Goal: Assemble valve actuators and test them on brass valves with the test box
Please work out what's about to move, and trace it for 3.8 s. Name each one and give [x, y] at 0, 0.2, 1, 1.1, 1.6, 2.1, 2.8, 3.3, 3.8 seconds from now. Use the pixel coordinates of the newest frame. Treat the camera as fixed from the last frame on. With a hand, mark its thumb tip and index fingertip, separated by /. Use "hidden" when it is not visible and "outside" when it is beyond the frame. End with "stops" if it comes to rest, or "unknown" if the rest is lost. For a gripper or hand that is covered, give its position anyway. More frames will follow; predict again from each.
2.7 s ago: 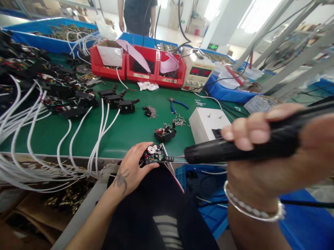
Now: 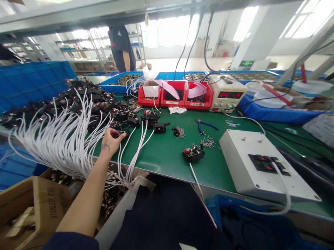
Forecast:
black valve actuator with white cable: [116, 132] [129, 135] [235, 185] [241, 183] [237, 181] [240, 186] [227, 188] [221, 188] [226, 184]
left hand: [124, 130]/[117, 128] [137, 142]/[124, 129] [193, 174]/[201, 167] [185, 150]/[187, 150] [176, 137]/[174, 137] [196, 184]/[197, 181] [204, 196]/[205, 194] [195, 191]/[197, 187] [208, 194]/[206, 180]

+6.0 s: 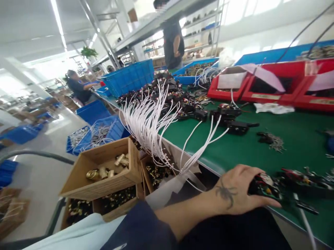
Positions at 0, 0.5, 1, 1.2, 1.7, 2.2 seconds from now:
black valve actuator with white cable: [265, 187] [270, 189] [271, 196] stops
left hand: [280, 206]/[265, 172] [277, 209]/[268, 175] [273, 206]/[271, 181] stops

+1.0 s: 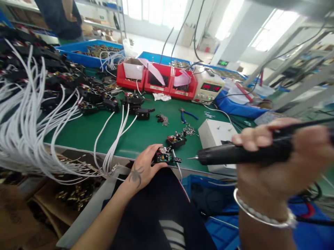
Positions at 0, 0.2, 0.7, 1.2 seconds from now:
black electric screwdriver: [271, 148] [247, 130] [234, 125] [234, 125]
right hand: [286, 122]/[259, 132] [219, 119]/[214, 130] [202, 118]/[202, 127] [200, 118]/[201, 127]

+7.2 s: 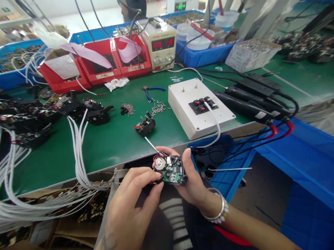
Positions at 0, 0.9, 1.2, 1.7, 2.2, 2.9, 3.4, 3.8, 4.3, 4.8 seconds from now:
black electric screwdriver: [244, 107] [244, 107] [244, 107] [244, 107] [244, 107] [244, 107] [244, 107] [244, 107] [244, 107] [221, 104]
black valve actuator with white cable: [169, 169] [165, 172] [166, 171] [167, 169] [167, 164] [167, 167] [167, 170] [173, 166] [127, 150] [131, 148]
left hand: [158, 180]/[162, 177] [156, 175]/[164, 174] [157, 175]/[165, 175] [173, 176]/[169, 166] [127, 113]/[125, 115] [149, 160]/[154, 163] [153, 172]/[160, 181] [172, 186]/[165, 163] [133, 153]/[120, 144] [137, 154]/[121, 140]
right hand: [192, 146]/[157, 149] [181, 148]/[154, 152] [180, 147]/[153, 153] [177, 144]/[151, 156] [175, 139]/[156, 153] [180, 143]/[156, 153] [185, 147]/[156, 154] [187, 141]/[156, 149] unknown

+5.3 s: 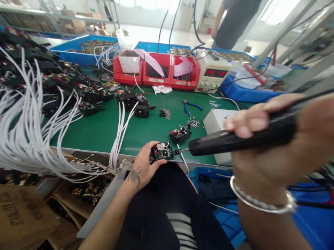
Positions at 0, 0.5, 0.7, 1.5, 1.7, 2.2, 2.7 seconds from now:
black electric screwdriver: [258, 128] [230, 109] [229, 110] [224, 107] [222, 106] [216, 102] [210, 97]

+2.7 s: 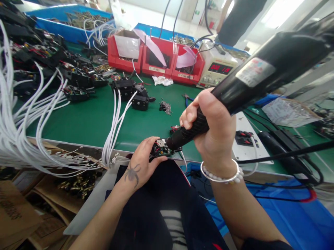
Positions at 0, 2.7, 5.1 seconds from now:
black electric screwdriver: [237, 89] [324, 161] [324, 161]
black valve actuator with white cable: [77, 94] [55, 49] [224, 177]
left hand: [165, 155]/[160, 139] [99, 70]/[66, 55] [195, 165]/[198, 158]
right hand: [197, 90]/[197, 108] [282, 172]/[260, 164] [250, 165]/[207, 156]

